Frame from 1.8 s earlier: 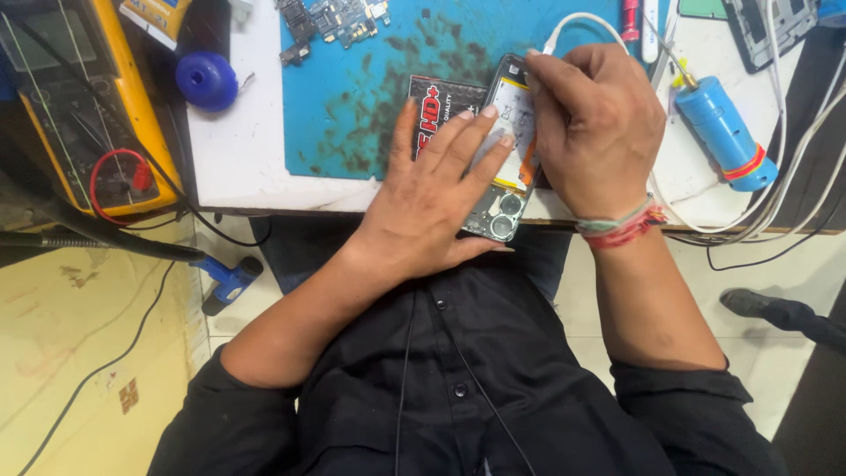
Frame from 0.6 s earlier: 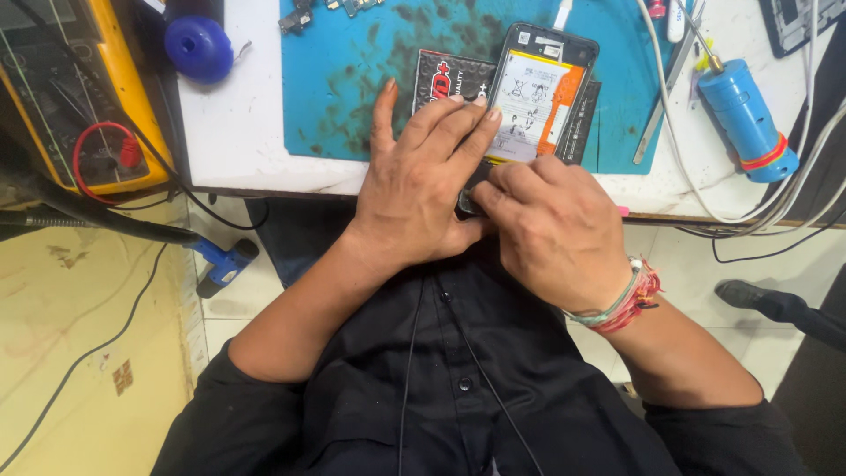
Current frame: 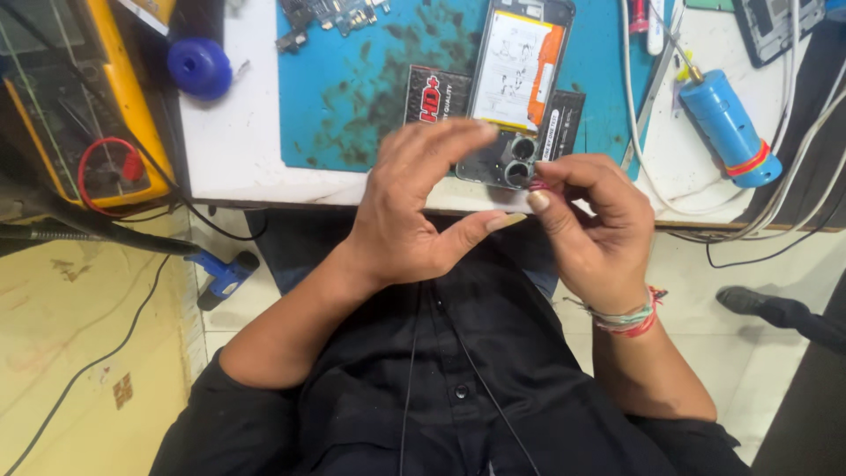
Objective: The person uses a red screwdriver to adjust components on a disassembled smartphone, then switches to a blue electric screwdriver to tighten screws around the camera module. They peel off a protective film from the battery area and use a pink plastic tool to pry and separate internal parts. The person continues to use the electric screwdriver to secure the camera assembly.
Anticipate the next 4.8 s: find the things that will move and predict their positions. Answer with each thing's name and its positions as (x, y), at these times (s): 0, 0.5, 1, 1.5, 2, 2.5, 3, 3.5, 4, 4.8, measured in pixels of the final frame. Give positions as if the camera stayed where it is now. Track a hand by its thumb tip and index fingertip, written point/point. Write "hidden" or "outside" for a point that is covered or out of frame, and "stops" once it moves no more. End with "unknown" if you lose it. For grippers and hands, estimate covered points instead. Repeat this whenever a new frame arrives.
opened smartphone with exposed battery: (517, 90) (517, 90) (496, 88) (497, 87) (508, 84) (512, 91) (516, 89) (497, 86) stops
thin pink hand tool: (545, 188) (573, 147) (590, 138) (607, 129) (625, 120) (581, 153) (540, 183) (538, 93) outside hidden
left hand: (503, 222)/(487, 130) (430, 131)/(384, 104) (488, 194)/(471, 100) (484, 193)/(474, 100) (488, 195)/(456, 79) (492, 200)/(466, 86) (442, 147)/(437, 153) (492, 190)/(476, 104) (494, 191)/(478, 107) (494, 192)/(479, 110)
right hand: (538, 194)/(547, 170) (551, 141)/(541, 124) (521, 3)/outside (525, 12)/(506, 3) (505, 117)/(477, 106) (513, 169)/(497, 157) (502, 170)/(499, 150) (519, 7)/(508, 7) (525, 1)/(513, 0) (521, 24)/(504, 22)

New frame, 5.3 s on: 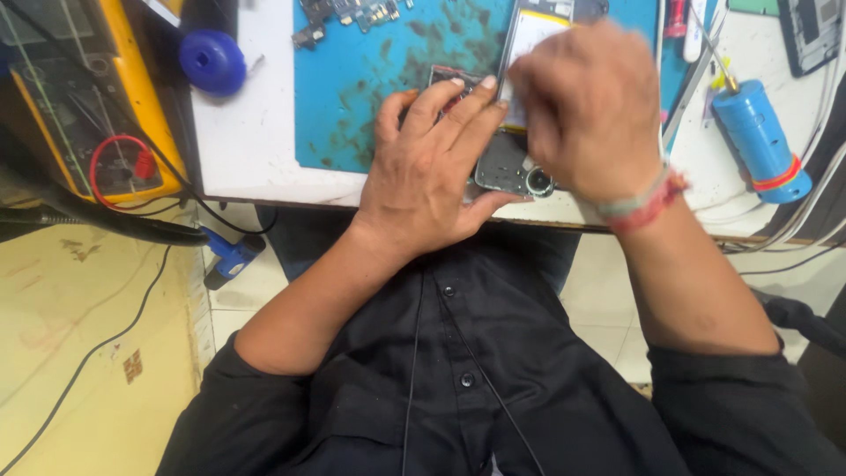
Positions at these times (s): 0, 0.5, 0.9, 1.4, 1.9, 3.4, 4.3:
opened smartphone with exposed battery: (533, 87) (538, 79) (535, 83) (539, 89) (537, 90) (532, 69) (546, 81)
thin pink hand tool: hidden hidden (636, 174) (633, 162) (638, 104) hidden (829, 76)
white charging cable: (660, 40) (660, 40) (660, 40) (660, 40) (660, 40) (660, 40) outside
left hand: (519, 200)/(498, 106) (509, 192)/(484, 80) (495, 184)/(493, 91) (503, 185)/(497, 96) (507, 185)/(497, 98) (540, 186)/(487, 71) (505, 175)/(459, 16)
right hand: (542, 95)/(527, 86) (524, 128)/(508, 120) (513, 151)/(494, 139) (504, 174)/(487, 162) (529, 183)/(505, 174) (581, 70)/(599, 56) (632, 73)/(624, 48)

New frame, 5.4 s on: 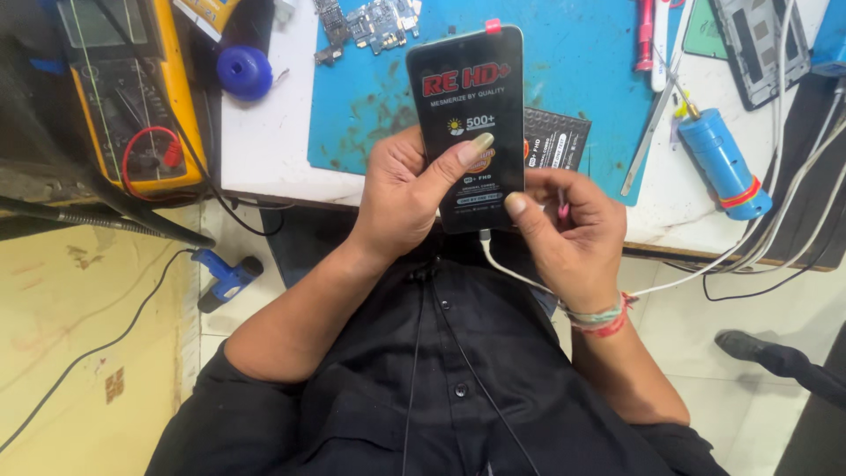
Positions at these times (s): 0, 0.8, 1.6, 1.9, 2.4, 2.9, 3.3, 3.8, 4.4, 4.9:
opened smartphone with exposed battery: (472, 130) (504, 160) (495, 151) (497, 156) (494, 146) (507, 140) (510, 131) (506, 128) (517, 149) (512, 162)
thin pink hand tool: (564, 209) (604, 225) (600, 161) (542, 111) (609, 129) (584, 224) (549, 196) (564, 219) (588, 183) (536, 186)
white charging cable: (518, 276) (657, 269) stops
left hand: (474, 147)/(488, 137) (461, 155)/(499, 143) (510, 258)/(477, 140) (492, 251)/(474, 122) (490, 245)/(445, 100) (479, 226)/(474, 120) (493, 228)/(476, 138) (469, 203)/(445, 191) (486, 196)/(490, 54) (475, 211)/(449, 83)
right hand: (513, 200)/(521, 179) (564, 205)/(588, 177) (577, 143)/(579, 128) (519, 100)/(518, 95) (500, 89)/(494, 87) (482, 222)/(462, 214) (519, 198)/(527, 185) (531, 197)/(539, 178) (570, 169)/(574, 165) (505, 163)/(502, 153)

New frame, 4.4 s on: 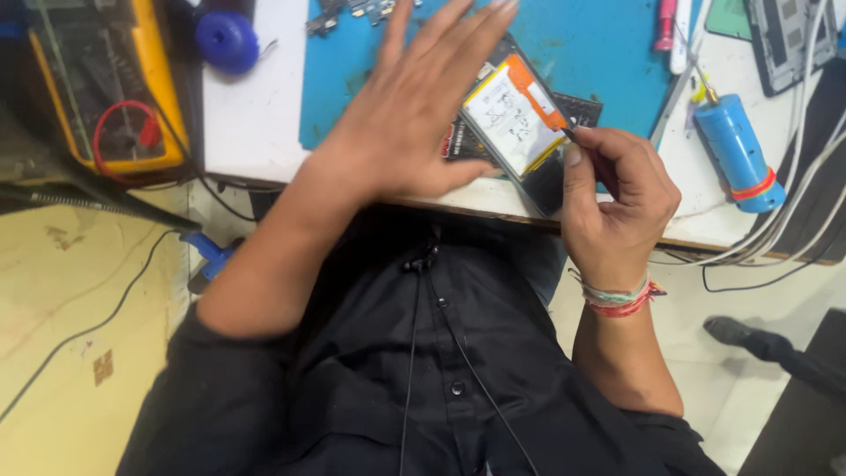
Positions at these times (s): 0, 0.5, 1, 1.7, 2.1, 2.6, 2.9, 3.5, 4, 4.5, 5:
thin pink hand tool: (598, 161) (541, 164) hidden hidden hidden (585, 171) (583, 173) (577, 146) (580, 109) (570, 109) (581, 128)
left hand: (485, 174)/(496, 11) (473, 190)/(448, 45) (458, 174)/(432, 33) (461, 185)/(445, 40) (461, 172)/(447, 29) (457, 174)/(446, 32) (462, 176)/(447, 37) (451, 168)/(447, 41) (460, 175)/(459, 50) (465, 169)/(466, 51) (457, 177)/(465, 48)
right hand: (578, 146)/(583, 141) (508, 138)/(505, 127) (461, 138)/(448, 131) (470, 131)/(458, 117) (481, 116)/(463, 99) (471, 159)/(448, 144) (469, 173)/(446, 153) (456, 165)/(438, 149) (471, 173)/(453, 158) (463, 171)/(445, 156) (458, 162)/(443, 141)

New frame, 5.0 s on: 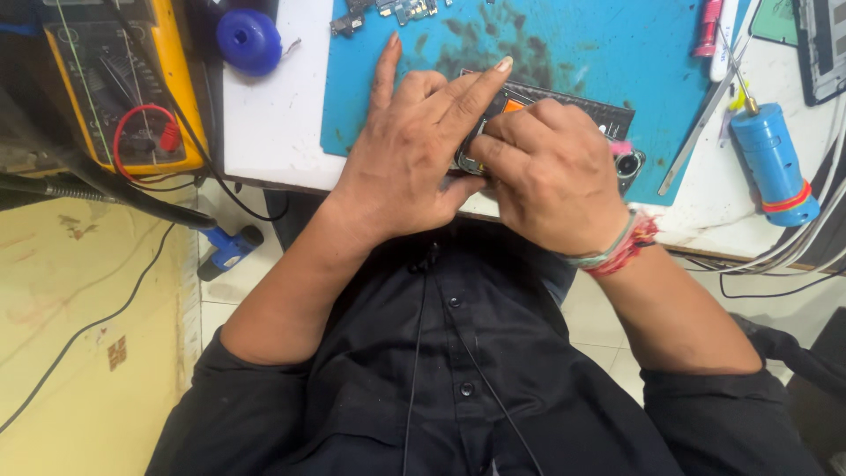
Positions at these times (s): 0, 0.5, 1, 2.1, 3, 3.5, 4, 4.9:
thin pink hand tool: (619, 148) (619, 140) (616, 117) (619, 120) (623, 149) (620, 130) (623, 148) (620, 118)
right hand: (485, 174)/(471, 153) (488, 179)/(471, 165) (494, 181)/(474, 166) (497, 182)/(476, 167) (490, 173)/(472, 164) (495, 185)/(473, 171) (489, 175)/(467, 162) (509, 183)/(477, 176)

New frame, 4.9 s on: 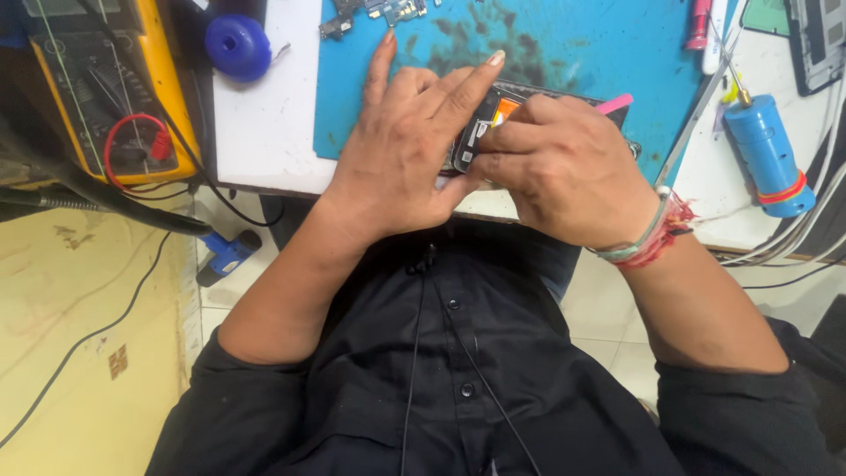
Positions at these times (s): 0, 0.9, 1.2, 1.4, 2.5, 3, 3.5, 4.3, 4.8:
thin pink hand tool: (611, 106) (614, 130) (544, 128) (556, 134) (623, 168) (621, 180) (626, 165) (618, 163) (630, 146)
left hand: (482, 176)/(490, 56) (482, 189)/(485, 49) (489, 191)/(481, 51) (497, 193)/(468, 66) (499, 191)/(462, 56) (498, 195)/(461, 58) (501, 195)/(462, 56) (502, 194)/(455, 54) (502, 198)/(455, 55)
right hand: (502, 176)/(468, 170) (497, 174)/(476, 158) (519, 107)/(514, 92) (509, 116)/(507, 100) (505, 119)/(495, 109) (508, 112)/(500, 101) (514, 116)/(502, 108) (504, 94)/(499, 91) (510, 106)/(498, 101)

